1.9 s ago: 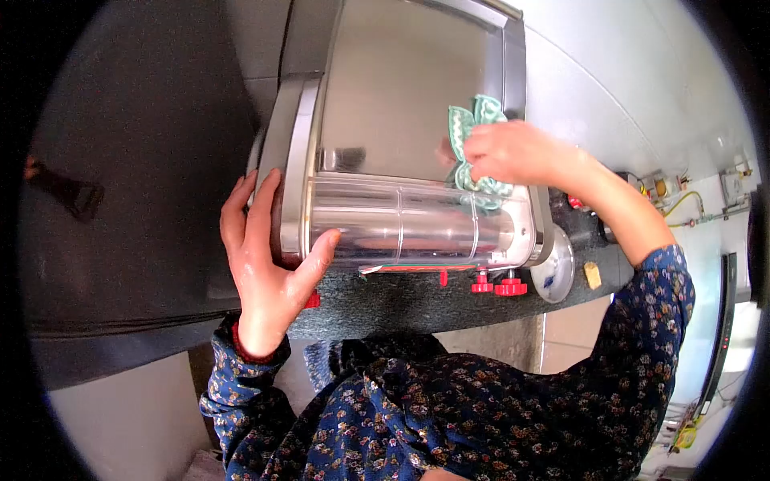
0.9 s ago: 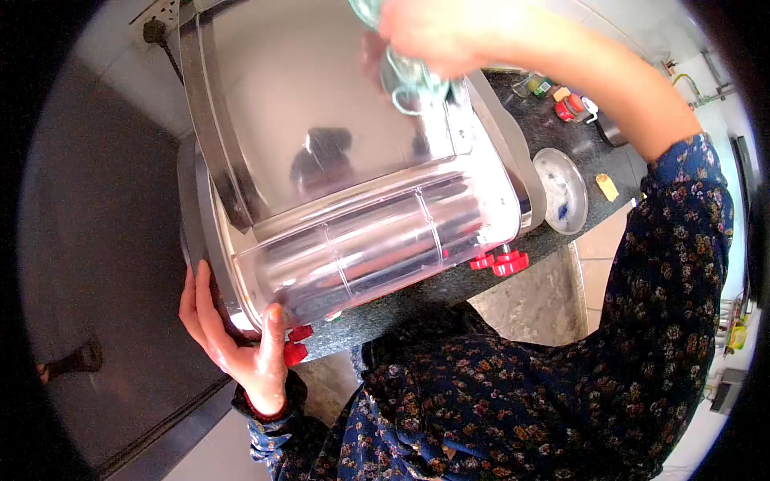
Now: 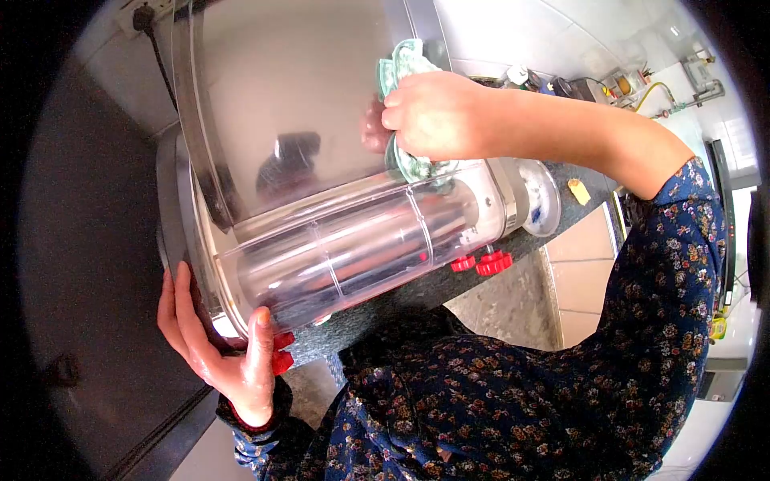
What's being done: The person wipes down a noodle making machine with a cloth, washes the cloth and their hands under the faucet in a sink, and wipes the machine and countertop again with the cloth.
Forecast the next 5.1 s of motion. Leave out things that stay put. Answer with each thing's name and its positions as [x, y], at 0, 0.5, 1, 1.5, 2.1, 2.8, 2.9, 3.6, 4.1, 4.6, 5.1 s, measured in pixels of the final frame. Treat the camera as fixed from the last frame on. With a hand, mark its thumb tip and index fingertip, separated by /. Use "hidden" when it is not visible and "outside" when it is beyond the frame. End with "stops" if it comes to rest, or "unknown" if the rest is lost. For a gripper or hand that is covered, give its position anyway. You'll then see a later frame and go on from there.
green and white cloth: [407, 111] [409, 80] [380, 6] outside [246, 24] [389, 53] [390, 64] outside outside outside [242, 97]
left hand: [271, 305]/[179, 268] [265, 302]/[183, 266] [275, 306]/[187, 266] [267, 301]/[184, 266] [264, 294]/[183, 257] [253, 297]/[180, 262] [253, 297]/[180, 263] [250, 294]/[178, 260] [262, 292]/[178, 252] [261, 289]/[179, 251] [258, 281]/[175, 245]
right hand: [423, 150]/[410, 138] [425, 85]/[415, 70] outside [292, 34]/outside [220, 91]/[209, 36] [392, 119]/[406, 87] [410, 127]/[427, 118] outside outside outside [271, 100]/[226, 96]

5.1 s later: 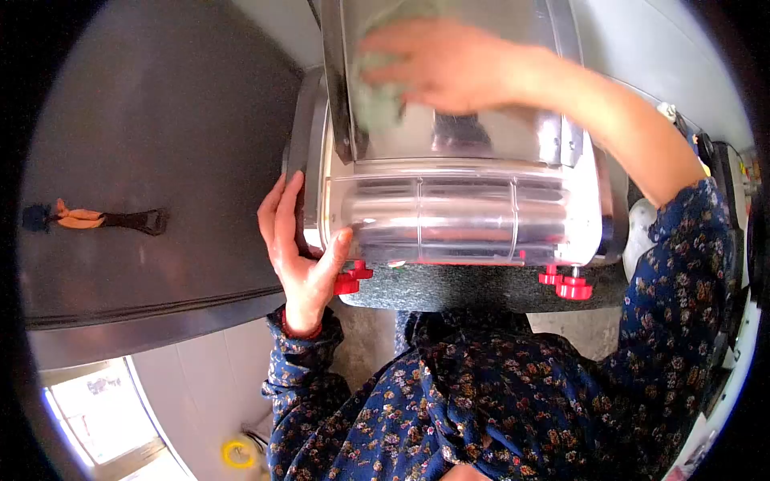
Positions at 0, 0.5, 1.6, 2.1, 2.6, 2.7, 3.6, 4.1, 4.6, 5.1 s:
green and white cloth: [385, 75] [475, 149] [410, 136] [369, 158] [362, 144] [356, 155] [413, 132] [487, 171] [546, 99] [544, 184]
left hand: [355, 227]/[297, 176] [338, 265]/[285, 213] [359, 281]/[299, 214] [365, 268]/[300, 201] [371, 263]/[306, 190] [369, 265]/[305, 193] [321, 212]/[296, 169] [327, 221]/[285, 174] unknown
right hand: [411, 84]/[370, 70] [497, 212]/[490, 196] [408, 213]/[399, 197] [381, 147]/[377, 137] [391, 135]/[379, 125] [377, 144]/[361, 136] [406, 112]/[370, 100] [520, 167]/[512, 169] [542, 95]/[535, 87] [541, 169]/[513, 148]

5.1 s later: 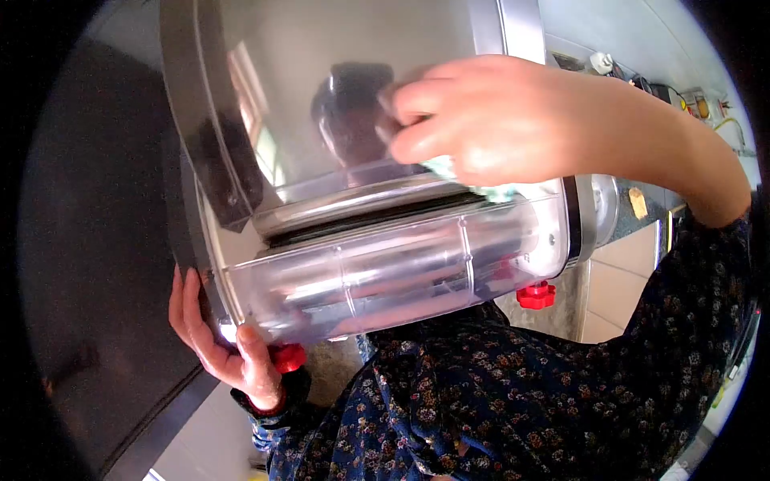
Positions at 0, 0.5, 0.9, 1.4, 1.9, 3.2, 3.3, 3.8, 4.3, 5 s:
green and white cloth: [475, 183] [467, 145] [477, 39] [671, 151] [431, 234] hidden hidden hidden hidden hidden
left hand: [246, 328]/[186, 272] [241, 305]/[187, 251] [242, 282]/[191, 246] [232, 264]/[188, 227] [209, 265]/[162, 234] [278, 260]/[216, 248] [288, 256]/[226, 250] [282, 264]/[237, 261] [263, 290]/[221, 284] [260, 326]/[223, 312]
right hand: [470, 165]/[430, 145] [469, 141]/[424, 130] outside unknown

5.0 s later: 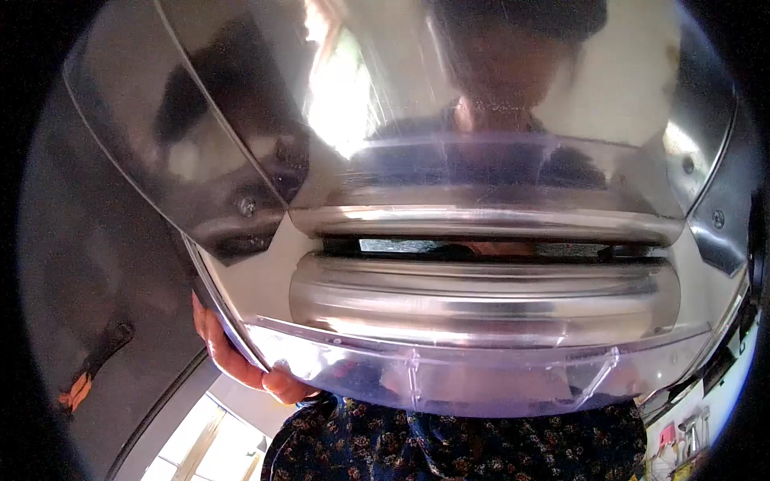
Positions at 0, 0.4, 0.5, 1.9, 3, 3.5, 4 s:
green and white cloth: hidden hidden hidden [410, 144] [497, 67] [373, 109] [455, 81]
left hand: [246, 379]/[190, 309] [250, 372]/[192, 302] [260, 378]/[201, 305] [249, 183]/[188, 157] [277, 215]/[192, 168] [271, 217]/[188, 169] [254, 212]/[178, 168]

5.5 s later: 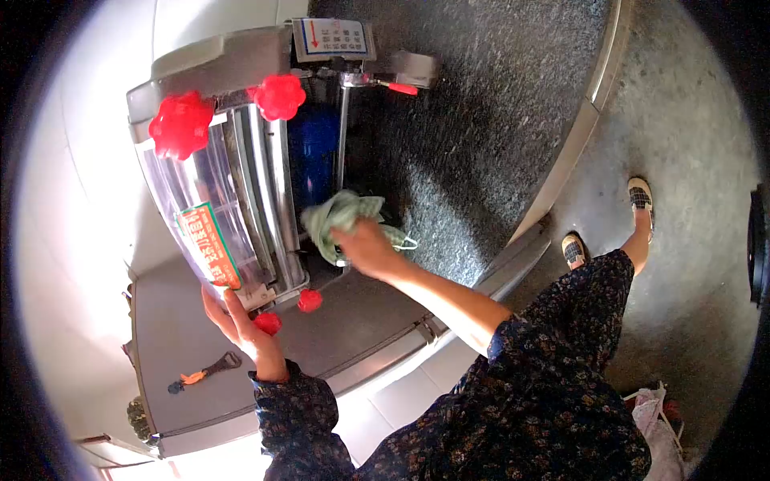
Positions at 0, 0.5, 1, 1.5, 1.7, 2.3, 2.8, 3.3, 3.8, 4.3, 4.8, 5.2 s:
green and white cloth: [339, 221] [301, 147] [297, 186] hidden hidden hidden [464, 157] [429, 272] [380, 238] [307, 187] [306, 295] [294, 317]
left hand: [222, 295]/[209, 278] [222, 296]/[207, 283] [222, 296]/[207, 282] [228, 291]/[195, 286] [228, 291]/[194, 285] [229, 298]/[208, 287] [222, 308]/[216, 292] [233, 305]/[216, 300] [218, 287]/[202, 281] [234, 302]/[213, 297] [242, 326]/[215, 321] [239, 335]/[212, 329]
right hand: [328, 232]/[323, 224] [310, 85]/[263, 107] [298, 128]/[259, 150] [293, 146]/[274, 158] [301, 150]/[291, 165] [407, 122]/[419, 143] [479, 74]/[507, 108] outside/[512, 32] [358, 20]/[388, 53] [290, 108]/[271, 148] [279, 246]/[279, 278] [256, 271]/[266, 296]

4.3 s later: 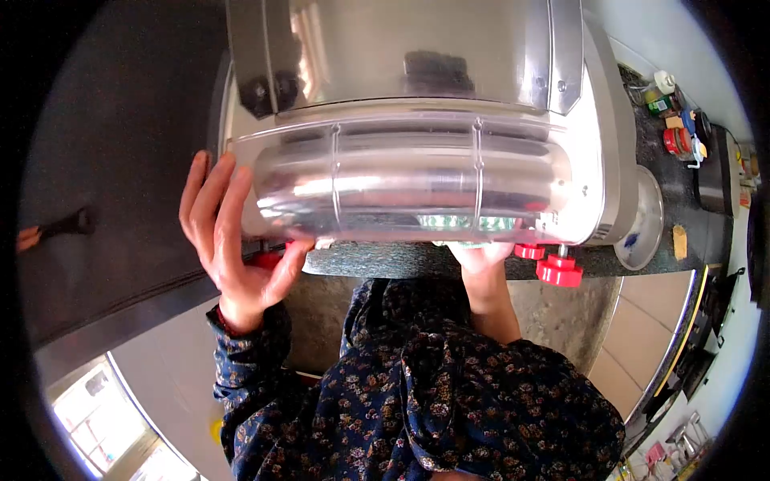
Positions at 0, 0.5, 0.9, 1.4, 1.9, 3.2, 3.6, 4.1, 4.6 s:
green and white cloth: [467, 228] [317, 230] [290, 246] [378, 199] [373, 218] [410, 190] [380, 199] [386, 238] [379, 228]
left hand: [313, 233]/[246, 167] [239, 232]/[179, 184] [231, 249]/[169, 203] [288, 196]/[232, 139] [255, 222]/[193, 174] [308, 277]/[296, 263] [325, 226]/[319, 203] [330, 210]/[377, 205] [336, 206]/[358, 192]
right hand: [529, 212]/[494, 178] [350, 166]/[295, 179] [304, 163]/[258, 182] [438, 145]/[400, 136] [430, 160]/[384, 148] [477, 140]/[443, 125] [417, 151]/[366, 146] [414, 204]/[373, 205] [432, 240]/[421, 243]

